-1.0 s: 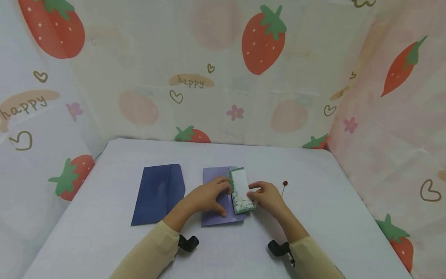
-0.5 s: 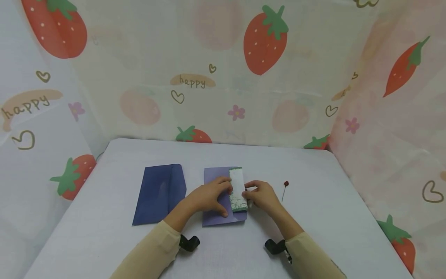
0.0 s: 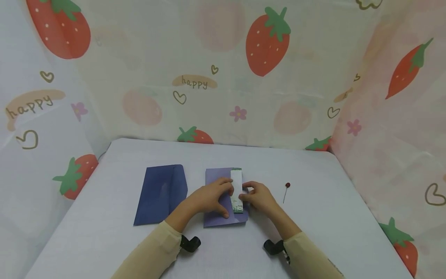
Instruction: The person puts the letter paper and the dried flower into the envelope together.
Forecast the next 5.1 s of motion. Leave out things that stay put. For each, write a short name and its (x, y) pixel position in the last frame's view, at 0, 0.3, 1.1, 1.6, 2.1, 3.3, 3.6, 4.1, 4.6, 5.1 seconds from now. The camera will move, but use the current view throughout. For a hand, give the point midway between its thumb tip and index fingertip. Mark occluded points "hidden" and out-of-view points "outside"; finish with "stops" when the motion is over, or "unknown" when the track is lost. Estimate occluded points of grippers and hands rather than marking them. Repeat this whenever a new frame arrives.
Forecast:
right hand: (237, 188) (236, 185) (233, 187) (230, 187) (228, 187) (243, 180) (251, 176) (268, 173) (280, 177) (277, 181)

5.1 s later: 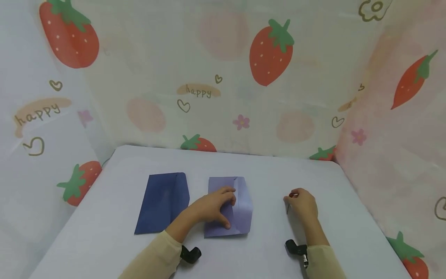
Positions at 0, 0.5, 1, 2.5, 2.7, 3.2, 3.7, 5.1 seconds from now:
red dried flower with thin stem: (291, 198) (289, 196) (279, 190) (240, 195) (238, 197) (236, 195) (235, 195) (249, 198)
right hand: (281, 191) (281, 188) (272, 179) (236, 188) (234, 190) (229, 192) (228, 193) (243, 193)

